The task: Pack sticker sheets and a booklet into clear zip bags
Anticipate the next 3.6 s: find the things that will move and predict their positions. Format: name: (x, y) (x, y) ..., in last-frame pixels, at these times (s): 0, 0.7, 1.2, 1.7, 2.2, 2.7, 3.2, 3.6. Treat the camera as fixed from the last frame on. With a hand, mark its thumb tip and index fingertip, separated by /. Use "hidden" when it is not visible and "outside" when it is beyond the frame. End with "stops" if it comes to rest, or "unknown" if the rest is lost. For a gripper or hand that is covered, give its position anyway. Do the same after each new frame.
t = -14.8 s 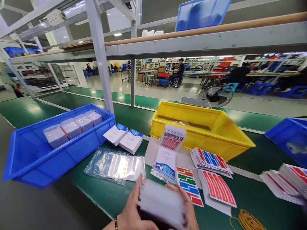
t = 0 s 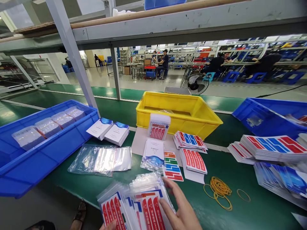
stack of zip bags with red sticker sheets: (134, 210) (132, 216) (135, 220) (138, 222) (136, 222) (133, 224) (129, 227) (126, 228)
right hand: (163, 197)/(161, 180) (149, 214)/(145, 203) (156, 205)/(153, 188) (161, 201)/(161, 183) (162, 199)/(159, 186) (154, 208)/(147, 210) (147, 220)/outside (144, 228)/(135, 216)

